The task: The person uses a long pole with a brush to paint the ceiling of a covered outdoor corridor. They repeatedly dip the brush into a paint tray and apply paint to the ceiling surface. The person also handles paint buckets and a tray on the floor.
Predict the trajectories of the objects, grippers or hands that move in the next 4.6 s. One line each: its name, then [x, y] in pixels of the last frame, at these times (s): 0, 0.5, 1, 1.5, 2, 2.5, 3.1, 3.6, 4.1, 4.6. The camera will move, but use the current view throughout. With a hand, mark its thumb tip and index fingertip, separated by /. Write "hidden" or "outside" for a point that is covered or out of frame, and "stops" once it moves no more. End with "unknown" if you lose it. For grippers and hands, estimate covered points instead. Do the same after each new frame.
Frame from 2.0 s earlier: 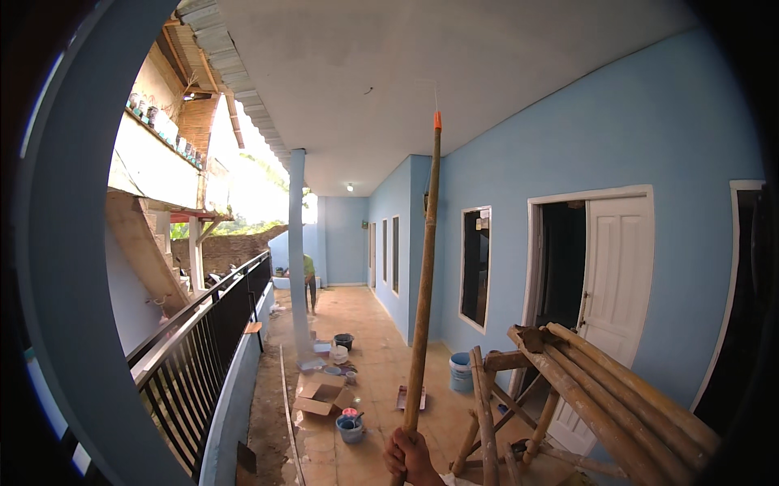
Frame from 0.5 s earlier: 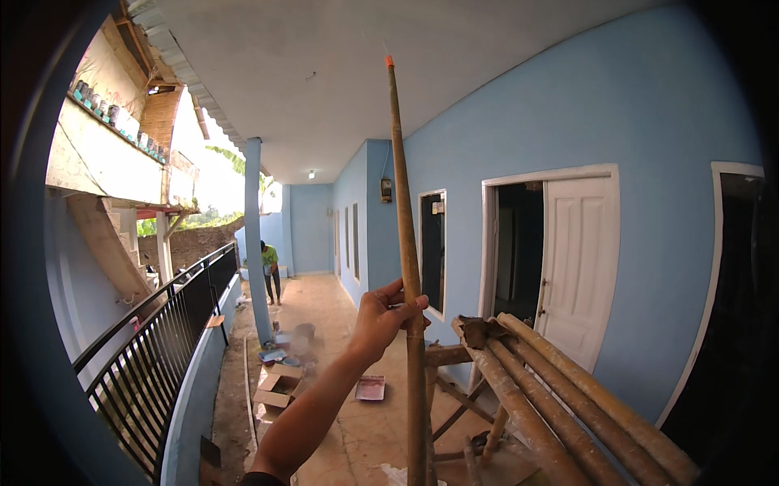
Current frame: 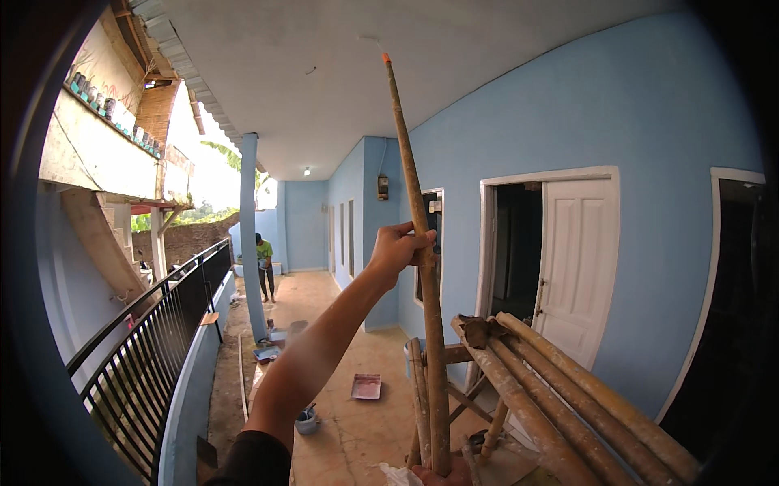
bamboo pole with paint roller: [421, 231] [522, 284] [536, 297] [457, 252] [569, 292] [516, 266] [523, 269] [491, 291] [407, 260] [444, 276]
left hand: [436, 233]/[429, 233] [551, 317]/[528, 301] [556, 311]/[532, 291] [461, 225]/[452, 226] [598, 341]/[570, 318] [515, 235]/[506, 236] [546, 299]/[527, 285] [534, 377]/[503, 336] [418, 241]/[411, 240] [465, 315]/[442, 289]
right hand: [419, 467]/[422, 473] outside outside [445, 479]/[453, 481] outside outside outside outside outside outside

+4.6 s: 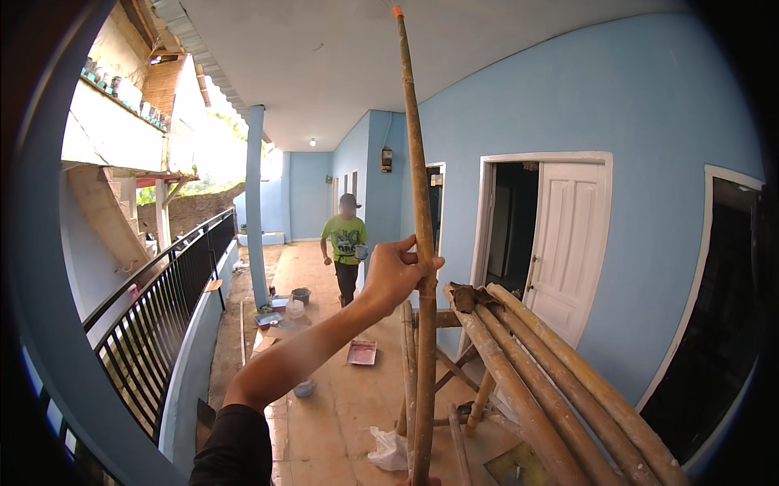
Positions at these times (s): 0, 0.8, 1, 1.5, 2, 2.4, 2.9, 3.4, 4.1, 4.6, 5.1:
bamboo pole with paint roller: [424, 231] [384, 228] [372, 221] [388, 216] [419, 245] [411, 244] [406, 242] [386, 290] [375, 349] [386, 327] [370, 315]
left hand: [438, 263]/[422, 242] [395, 269]/[386, 247] [382, 219]/[377, 215] [400, 234]/[394, 228] [443, 311]/[430, 278] [432, 311]/[420, 287] [418, 326]/[413, 298] [410, 354]/[402, 339] [375, 466]/[373, 457] [293, 453]/[292, 456] [292, 397]/[290, 400]
right hand: [398, 483]/outside outside [353, 440]/[361, 454] [379, 441]/[382, 447] outside outside outside outside [378, 480]/[384, 482] [366, 431]/[368, 438] [357, 367]/[359, 372]

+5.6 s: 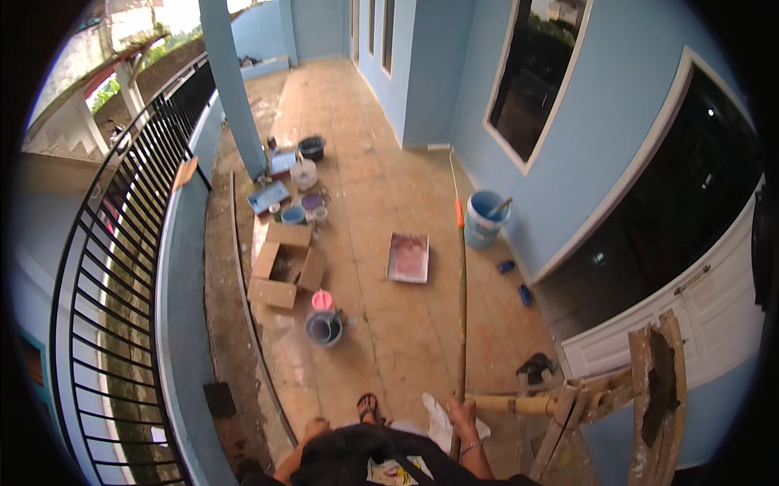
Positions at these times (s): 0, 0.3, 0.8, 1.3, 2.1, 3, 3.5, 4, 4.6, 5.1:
bamboo pole with paint roller: [463, 292] [465, 275] [463, 225] [439, 162] [421, 111] [415, 125] [406, 132] [403, 131] [404, 122] [383, 135]
left hand: [327, 421]/[324, 418] [330, 379]/[328, 380] [355, 302]/[354, 306] [338, 223]/[338, 228] [361, 191]/[360, 196] [379, 186]/[377, 191] [358, 187]/[357, 192] [344, 184]/[345, 188] [344, 160]/[343, 164] [344, 152]/[344, 155]
right hand: [448, 397]/[451, 407] [454, 368]/[456, 381] [458, 272]/[460, 288] [438, 211]/[439, 223] [434, 154]/[436, 165] [448, 145]/[457, 155] [431, 147]/[438, 154] [418, 142]/[424, 151] [411, 129]/[414, 132] [391, 145]/[395, 149]

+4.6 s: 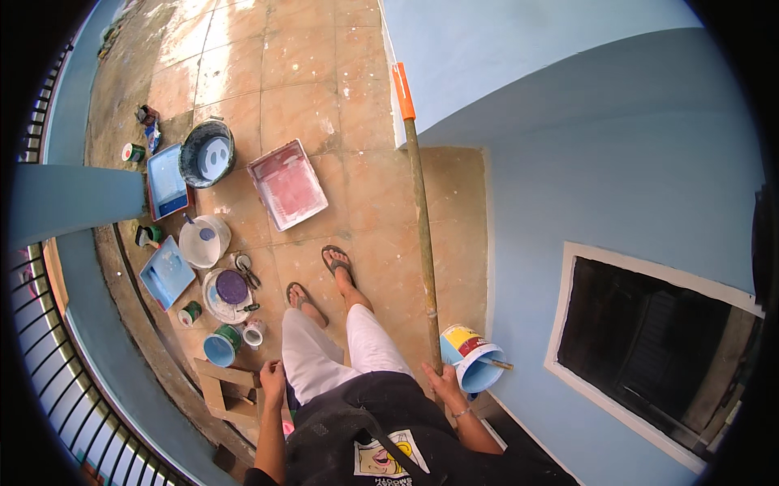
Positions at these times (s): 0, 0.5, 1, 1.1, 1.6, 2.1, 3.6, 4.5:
bamboo pole with paint roller: [422, 213] [360, 178] [363, 169] [362, 166] [333, 144] [290, 142] [269, 122] [217, 114]
red paint tray: [287, 185] [287, 185] [287, 185] [288, 186] [287, 178] [280, 141] [284, 174] [262, 208]
left hand: [278, 362]/[278, 361] [268, 281]/[270, 279] [297, 239]/[299, 241] [297, 230]/[296, 229] [306, 207]/[307, 207] [296, 188]/[300, 187] [283, 206]/[281, 208] [247, 241]/[238, 235]
right hand: [423, 364]/[428, 377] [374, 278]/[380, 292] [372, 250]/[377, 261] [373, 248]/[377, 254] [374, 221]/[372, 224] [339, 197]/[347, 204] [330, 170]/[344, 174] [281, 133]/[294, 134]

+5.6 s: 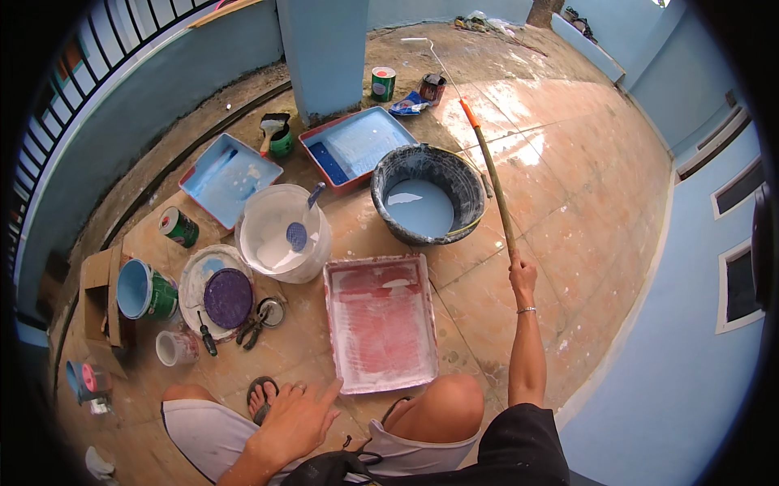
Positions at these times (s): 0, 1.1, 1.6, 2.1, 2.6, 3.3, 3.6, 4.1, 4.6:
bamboo pole with paint roller: [498, 188] [489, 192] [445, 180] [435, 175] [430, 179] [447, 211] [449, 245] stops
black bucket of blue paint: [427, 194] [395, 212] [383, 215] stops
left hand: [335, 412]/[336, 383] [342, 214]/[346, 221] [346, 285]/[345, 287] [339, 370]/[342, 366] [310, 379]/[313, 371] [310, 429]/[305, 396] [322, 445]/[317, 410] [303, 461]/[295, 423] [306, 462]/[298, 423]
right hand: [514, 249]/[510, 272] [505, 258]/[502, 281] [466, 232]/[469, 253] [460, 243]/[466, 255] [454, 253]/[463, 255] [475, 268]/[485, 257] [474, 250]/[474, 254] [445, 212]/[448, 220] [365, 210]/[369, 205]

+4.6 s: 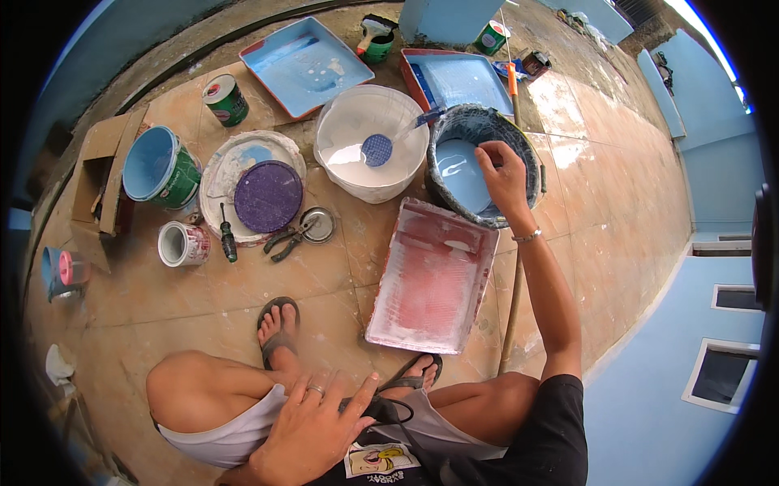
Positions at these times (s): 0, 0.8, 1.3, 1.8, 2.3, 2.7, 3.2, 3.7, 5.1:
translucent white paint container: [371, 142] [371, 142] [376, 143] [363, 152] [365, 227] [387, 263] [415, 280] [442, 282] [469, 259]
blue slotted spatula: [405, 131] [390, 157] [390, 160] [398, 145] [409, 221] [417, 227] [434, 220] [472, 211] [539, 214]
left hand: [372, 425]/[376, 378] [327, 416]/[330, 377] [339, 138]/[324, 142] [312, 152]/[309, 115] [288, 228]/[275, 159] [327, 288]/[318, 230] [370, 316]/[377, 269] [399, 323]/[422, 284] [447, 332]/[488, 296]
right hand: [479, 153]/[482, 151] [406, 145]/[418, 136] [413, 164]/[419, 153] [419, 154]/[422, 143] [457, 241]/[454, 231] [445, 237]/[448, 232] [459, 229]/[458, 223] [484, 221]/[484, 214] [538, 219]/[538, 209]

